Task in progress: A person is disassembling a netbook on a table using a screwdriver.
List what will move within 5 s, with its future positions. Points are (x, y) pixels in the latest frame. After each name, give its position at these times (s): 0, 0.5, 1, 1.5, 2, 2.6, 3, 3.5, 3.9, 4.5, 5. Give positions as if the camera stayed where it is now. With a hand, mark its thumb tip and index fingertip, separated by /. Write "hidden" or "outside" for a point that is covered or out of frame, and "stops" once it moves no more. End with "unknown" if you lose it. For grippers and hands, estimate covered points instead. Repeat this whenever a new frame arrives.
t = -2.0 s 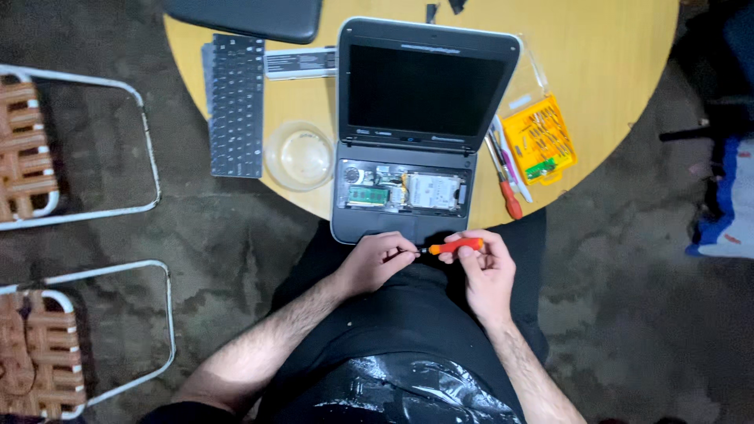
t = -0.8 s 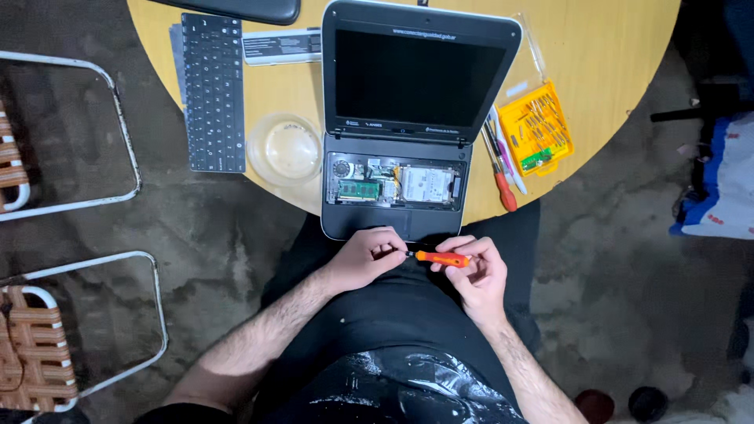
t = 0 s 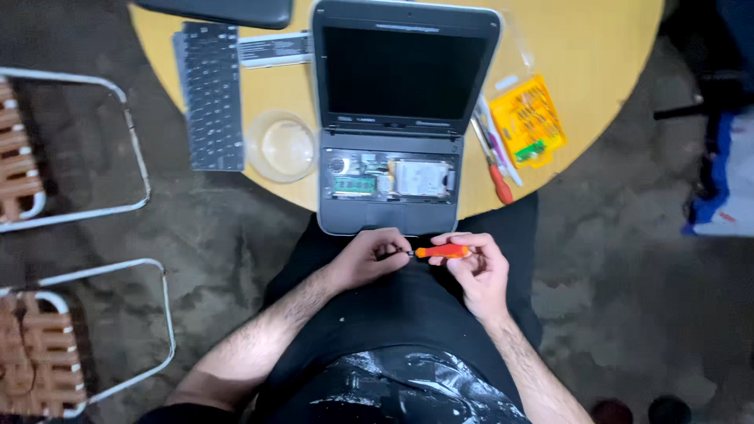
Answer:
orange and red screwdriver: (439, 251) (394, 212) (340, 162) (312, 146) (294, 144) (292, 142) (293, 141) (295, 143) (301, 143) (330, 145) (334, 147)
left hand: (408, 257)/(408, 257) (367, 232)/(366, 226) (309, 193)/(267, 190) (308, 166)/(232, 116) (310, 176)/(249, 118) (309, 175)/(253, 118) (307, 175)/(252, 118) (311, 173)/(253, 119) (310, 176)/(250, 117) (291, 151)/(282, 138) (292, 153)/(282, 152)
right hand: (450, 258)/(455, 242) (400, 215)/(407, 194) (346, 164)/(361, 143) (314, 155)/(330, 136) (295, 159)/(308, 145) (295, 157)/(307, 148) (296, 156)/(307, 148) (298, 157)/(307, 149) (301, 154)/(319, 143) (341, 150)/(356, 141) (344, 150)/(358, 139)

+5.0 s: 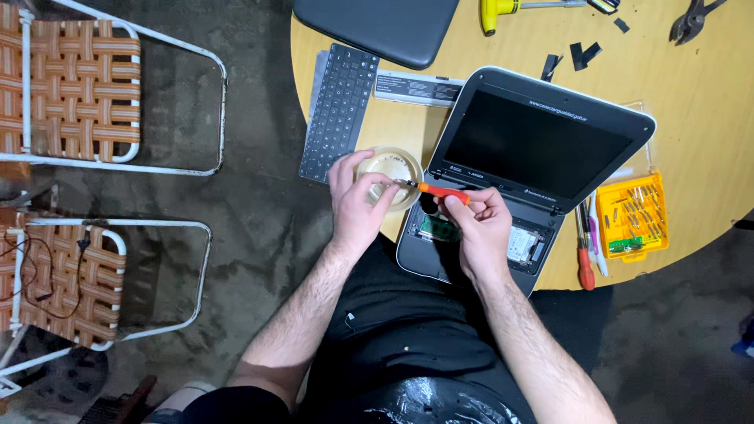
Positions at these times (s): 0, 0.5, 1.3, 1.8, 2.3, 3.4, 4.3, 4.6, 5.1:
orange and red screwdriver: (438, 192) (443, 196) (495, 220) (655, 371) (658, 395) (650, 374) (594, 266) (586, 254) (583, 248)
left hand: (396, 187)/(388, 184) (401, 189)/(399, 185) (434, 216)/(435, 214) (559, 334)/(571, 338) (563, 348)/(575, 356) (561, 337)/(570, 344) (534, 272)/(545, 237) (535, 264)/(544, 231) (534, 257)/(540, 231)
right hand: (449, 198)/(463, 191) (455, 201)/(468, 194) (505, 224)/(518, 209) (624, 354)/(662, 343) (614, 370)/(651, 367) (606, 346)/(641, 354) (594, 257)/(599, 258) (582, 246)/(589, 245) (575, 240)/(581, 238)

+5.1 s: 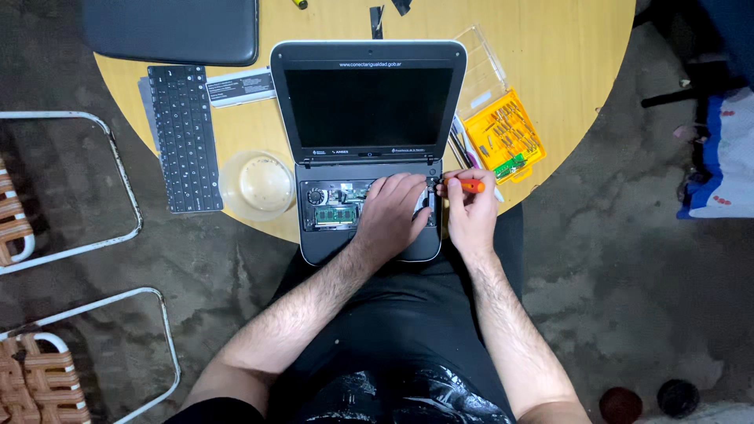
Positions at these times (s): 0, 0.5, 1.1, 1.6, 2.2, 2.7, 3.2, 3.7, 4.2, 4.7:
orange and red screwdriver: (464, 185) (461, 185) (459, 186) (457, 182) (455, 185) (456, 186) (443, 183) stops
left hand: (431, 208)/(426, 183) (428, 198)/(428, 180) (427, 198)/(427, 180) (431, 183)/(439, 179) (441, 187)/(440, 182) (440, 186)/(438, 183) (436, 187)/(439, 184) (440, 188)/(444, 181) stops
right hand: (455, 180)/(460, 176) (450, 179)/(457, 178) (444, 181)/(456, 179) (441, 183)/(456, 165) (449, 185)/(458, 172) (442, 184)/(464, 183) (442, 185)/(445, 176) (439, 182)/(458, 182) (448, 184)/(446, 179) (448, 183)/(453, 174)

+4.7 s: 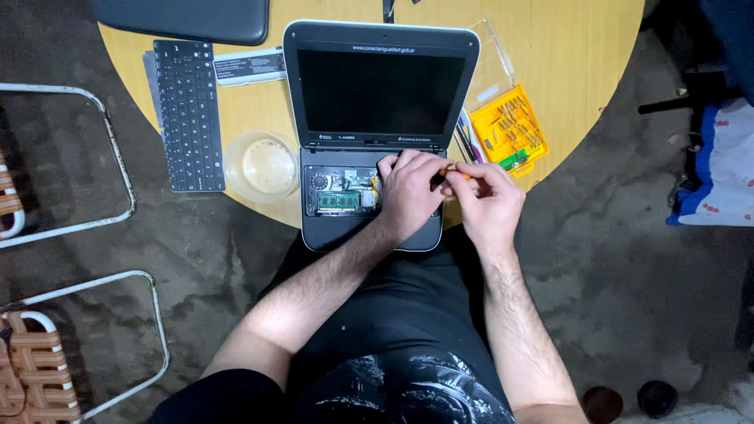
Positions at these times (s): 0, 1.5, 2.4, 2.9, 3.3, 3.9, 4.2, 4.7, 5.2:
orange and red screwdriver: (451, 173) (448, 176) (447, 173) (449, 176) (465, 236) (434, 258) (382, 227) (276, 168) (258, 156)
left hand: (449, 180)/(449, 165) (451, 176)/(443, 168) (453, 180)/(442, 165) (448, 178)/(443, 172) (441, 234)/(436, 214) (396, 252)/(398, 250) (350, 236)/(353, 233) (291, 194)/(190, 160) (287, 185)/(195, 146)
right hand: (453, 172)/(459, 163) (442, 180)/(456, 173) (453, 176)/(459, 171) (452, 177)/(464, 175) (483, 240)/(490, 240) (447, 266)/(452, 250) (388, 233)/(393, 213) (279, 177)/(275, 157) (258, 165)/(251, 150)

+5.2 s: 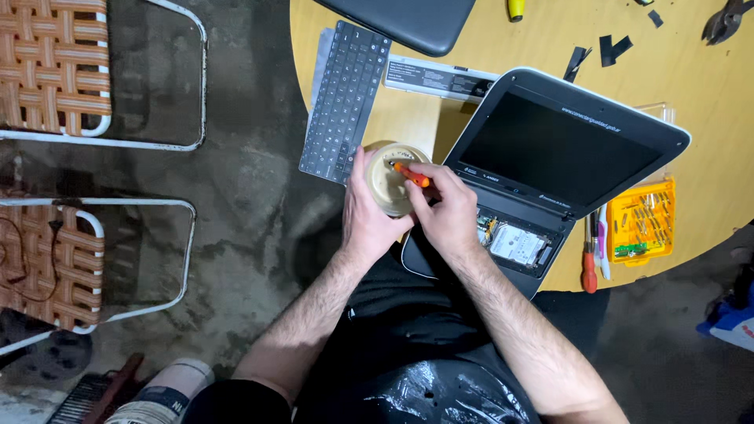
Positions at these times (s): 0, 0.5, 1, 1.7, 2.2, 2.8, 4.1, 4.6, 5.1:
orange and red screwdriver: (411, 174) (412, 174) (421, 177) (537, 244) (657, 339) (700, 419) outside (664, 314) (601, 262)
left hand: (421, 208)/(358, 146) (422, 210)/(363, 147) (424, 210)/(364, 146) (503, 260)/(503, 231) (630, 337)/(626, 322) (611, 362)/(623, 355) (609, 372)/(614, 360) (537, 282)/(541, 276) (522, 274)/(529, 261)
right hand: (406, 182)/(408, 168) (410, 183)/(410, 168) (424, 189)/(430, 169) (564, 250)/(559, 231) (695, 357)/(693, 332) outside/(731, 415) outside (667, 312)/(697, 303) (605, 260)/(623, 248)

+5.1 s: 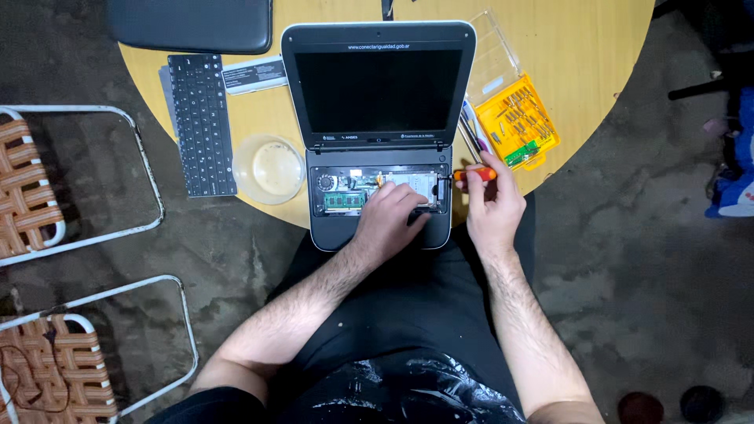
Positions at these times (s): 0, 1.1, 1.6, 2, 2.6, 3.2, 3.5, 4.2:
left hand: (426, 217)/(425, 203) (445, 184)/(441, 172) (443, 178)/(439, 176) (439, 194)/(437, 178) stops
right hand: (475, 172)/(484, 154) (463, 173)/(472, 157) (459, 174)/(468, 159) (461, 176)/(466, 158) (465, 178)/(470, 159) stops

